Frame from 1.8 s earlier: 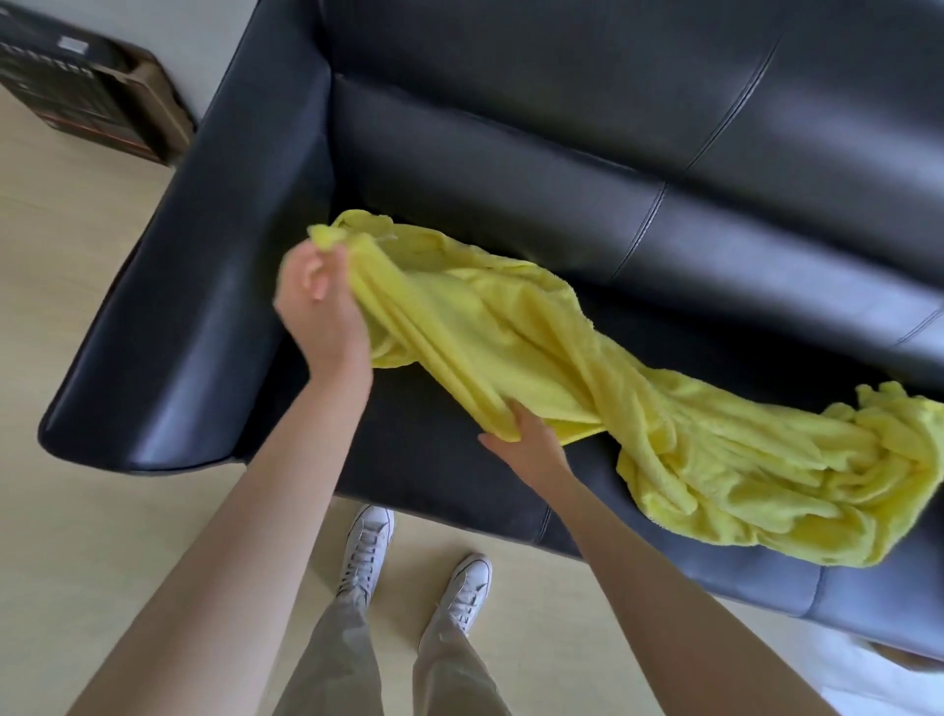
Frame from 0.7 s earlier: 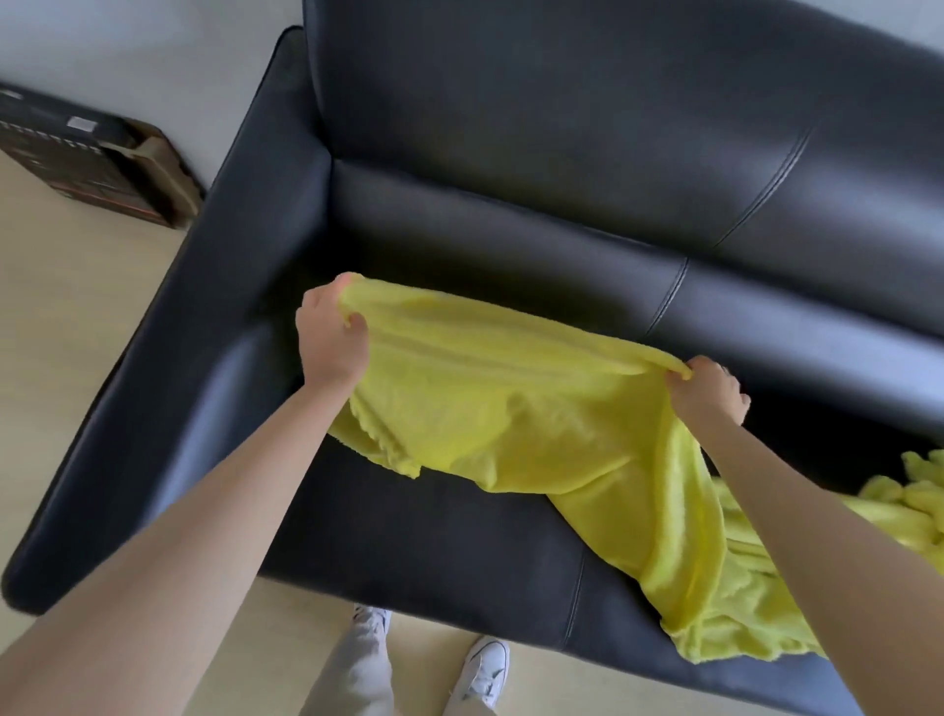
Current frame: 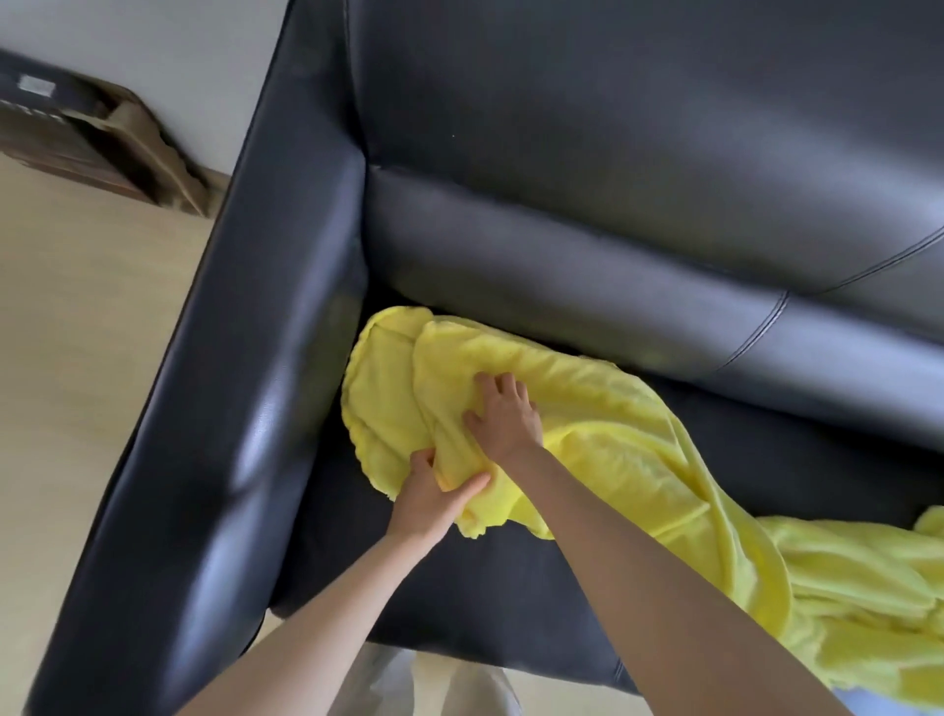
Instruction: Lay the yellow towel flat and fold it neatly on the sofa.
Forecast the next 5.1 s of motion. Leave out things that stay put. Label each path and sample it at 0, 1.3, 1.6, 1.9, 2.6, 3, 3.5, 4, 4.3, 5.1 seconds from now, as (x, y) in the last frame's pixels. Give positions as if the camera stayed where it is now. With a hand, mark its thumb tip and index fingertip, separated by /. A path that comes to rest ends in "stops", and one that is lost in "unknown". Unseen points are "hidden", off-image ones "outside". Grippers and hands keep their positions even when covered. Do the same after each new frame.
yellow towel: (686, 502) (549, 497) (553, 495) (566, 488) (551, 491) (562, 490) (578, 502) (614, 519) (737, 558) outside
left hand: (488, 471)/(445, 453) (447, 372)/(420, 353) (462, 365)/(455, 356) (471, 430)/(452, 395) (431, 362)/(422, 341) (450, 364)/(450, 347) (468, 357)/(458, 353) (459, 371)/(445, 394) (544, 399)/(494, 414) (448, 310)/(496, 270)
right hand: (471, 407)/(481, 374) (490, 361)/(489, 327) (488, 379)/(492, 358) (545, 341)/(546, 340) (458, 343)/(448, 331) (470, 349)/(455, 343) (463, 355)/(471, 342) (576, 277)/(559, 293) (736, 127)/(702, 178) unknown

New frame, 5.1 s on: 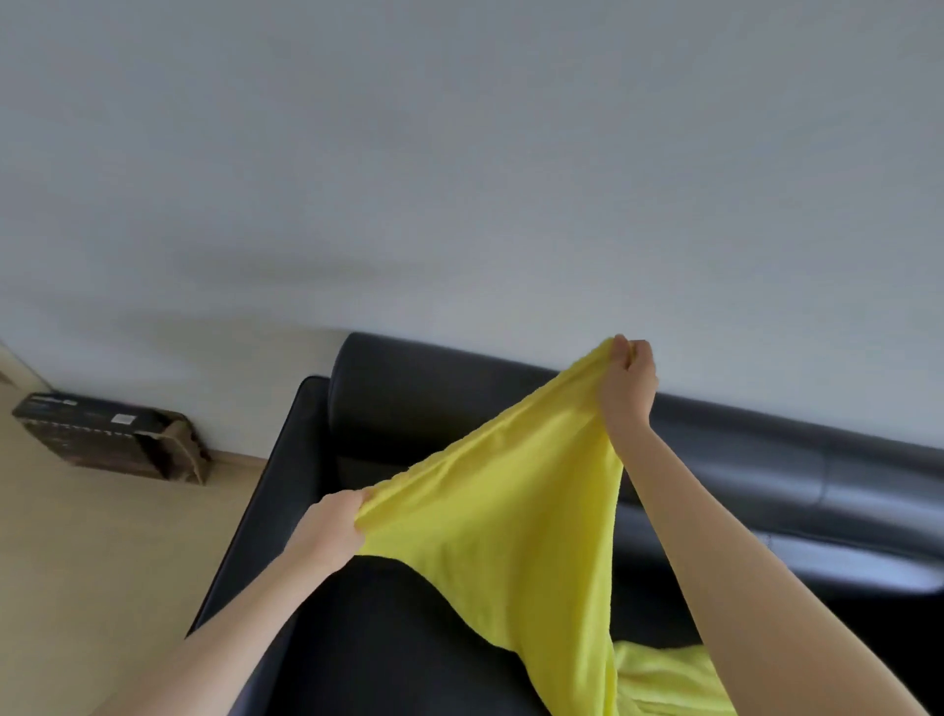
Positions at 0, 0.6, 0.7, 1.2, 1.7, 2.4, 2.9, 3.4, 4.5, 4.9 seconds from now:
yellow towel: (538, 539) (640, 384) (693, 307) (940, 5) (766, 152) (798, 370) (712, 495) (649, 635) outside hidden
left hand: (362, 514)/(378, 500) (395, 61)/(395, 16) outside outside outside (888, 46)/(843, 37) (779, 108)/(802, 90) (721, 154)/(767, 119) unknown
right hand: (628, 336)/(615, 355) (903, 209)/(906, 210) outside unknown

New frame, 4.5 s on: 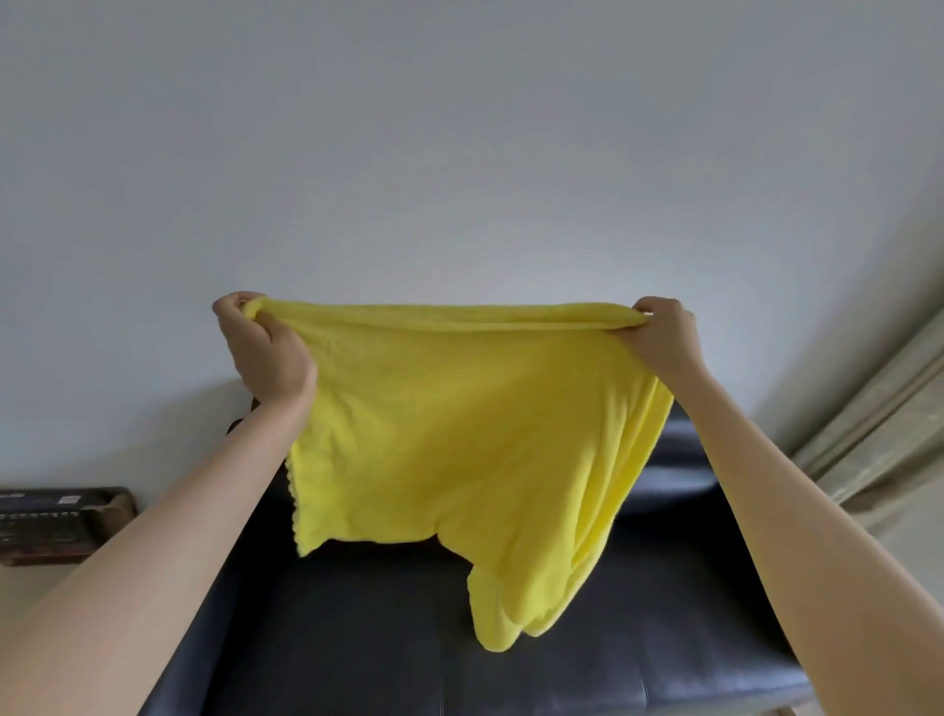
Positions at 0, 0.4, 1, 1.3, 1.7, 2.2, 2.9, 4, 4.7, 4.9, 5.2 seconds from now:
yellow towel: (509, 435) (547, 455) (446, 557) (393, 547) (390, 574) (388, 599) (398, 586) (402, 581) (445, 590) (452, 585) (442, 570)
left hand: (258, 332)/(260, 302) (260, 332)/(253, 304) (247, 491)/(238, 492) (226, 529)/(218, 535) (266, 531)/(265, 528) (300, 574)/(288, 549) (281, 702)/(239, 653) (357, 616)/(334, 577) (493, 620)/(496, 580) (499, 592)/(507, 557) (479, 563)/(488, 538)
right hand: (616, 327)/(623, 332) (626, 334)/(653, 330) (482, 491)/(509, 481) (416, 511)/(441, 502) (409, 525)/(418, 516) (377, 562)/(372, 538) (340, 640)/(341, 603) (398, 611)/(404, 579) (555, 568)/(553, 545) (556, 559)/(544, 522) (527, 553)/(518, 546)

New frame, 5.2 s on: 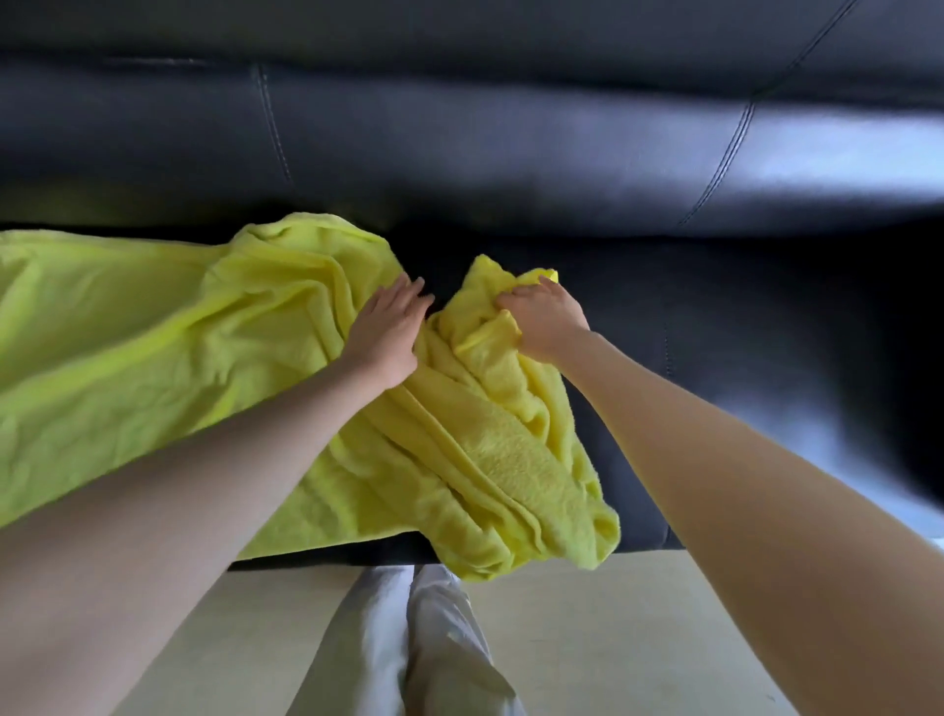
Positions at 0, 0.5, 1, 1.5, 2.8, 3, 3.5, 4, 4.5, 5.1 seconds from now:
yellow towel: (310, 354) (404, 380) (421, 370) (493, 368) (542, 343) (534, 342) (609, 379) (614, 406) (674, 390) (685, 365)
left hand: (401, 338)/(429, 283) (373, 272)/(364, 243) (561, 469)/(553, 447) (619, 317)/(598, 349) (646, 350)/(621, 367) (651, 371)/(631, 381) (676, 415)/(645, 425) (705, 535)/(651, 511) (817, 419)/(813, 405) (829, 329)/(830, 307)
right hand: (512, 324)/(499, 300) (831, 289)/(869, 236) (635, 358)/(646, 346) (635, 385)/(633, 350) (824, 289)/(841, 274) (793, 326)/(791, 333) outside outside (904, 430)/(886, 406) (896, 380)/(892, 383)

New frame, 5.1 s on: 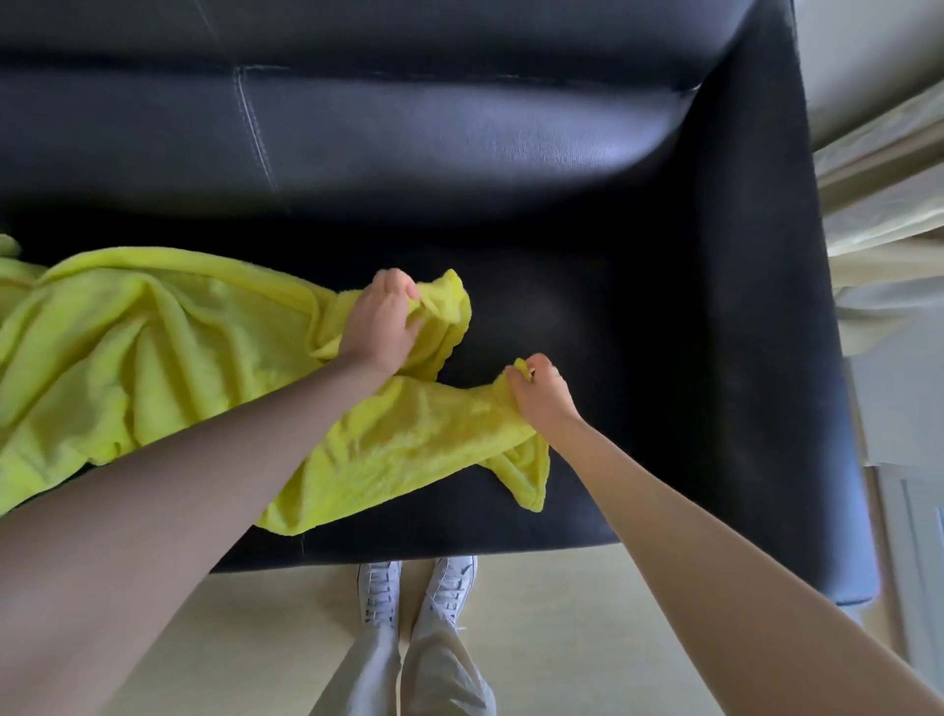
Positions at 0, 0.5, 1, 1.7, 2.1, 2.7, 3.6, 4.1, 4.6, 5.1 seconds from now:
yellow towel: (177, 347) (250, 334) (162, 423) (162, 374) (191, 369) (194, 389) (191, 402) (186, 402) (182, 400) (178, 376)
left hand: (418, 311)/(410, 288) outside (383, 375)/(397, 375) (492, 625)/(509, 636) (458, 409)/(449, 390) (489, 425)/(464, 430) (504, 405)/(494, 391) (492, 370)/(483, 364) (481, 330)/(469, 326) (413, 223)/(406, 229)
right hand: (511, 364)/(518, 369) (557, 306)/(552, 310) (556, 484)/(558, 480) (517, 321)/(519, 356) (505, 313)/(517, 315) (495, 373)/(504, 384) (506, 413)/(492, 400) (485, 414)/(484, 400) (430, 417)/(453, 414) (488, 484)/(516, 458)

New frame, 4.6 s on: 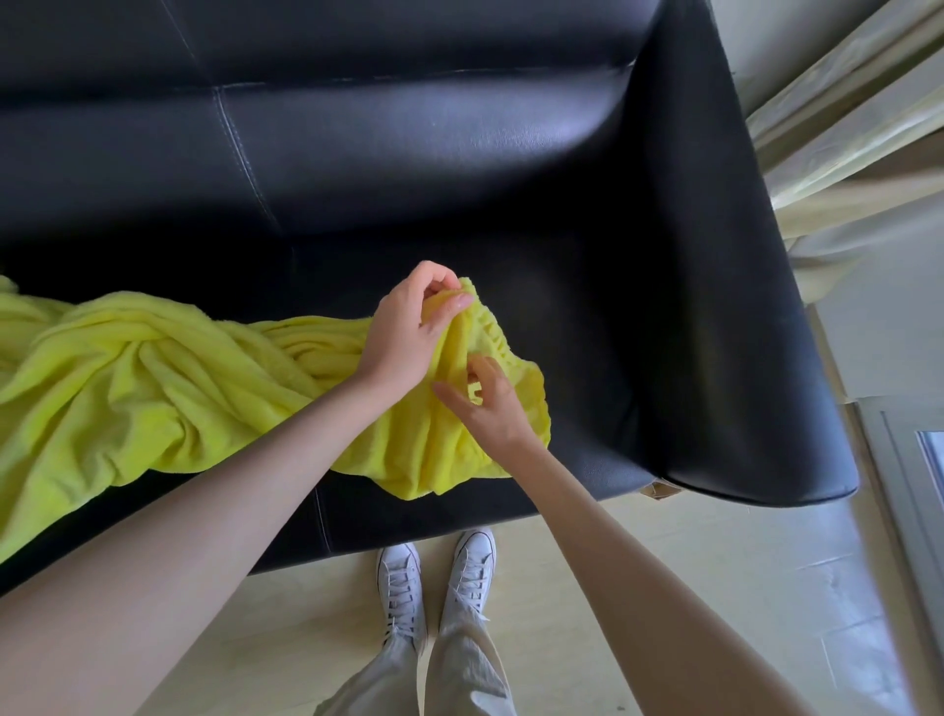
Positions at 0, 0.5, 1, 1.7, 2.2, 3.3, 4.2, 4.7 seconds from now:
yellow towel: (199, 384) (192, 364) (329, 362) (341, 347) (389, 350) (483, 389) (471, 395) (331, 370)
left hand: (467, 288)/(456, 289) (394, 196)/(388, 202) (329, 88)/(326, 104) (308, 48)/(311, 65) (420, 49)/(417, 64) (586, 193)/(592, 188) (557, 343)/(565, 280) (476, 316)/(492, 295)
right hand: (431, 383)/(452, 381) (492, 446)/(516, 422) (511, 445)/(529, 416) (576, 401)/(588, 405) (575, 449)/(596, 451) (632, 465)/(642, 476) (546, 409)/(606, 365) (548, 408)/(615, 361)

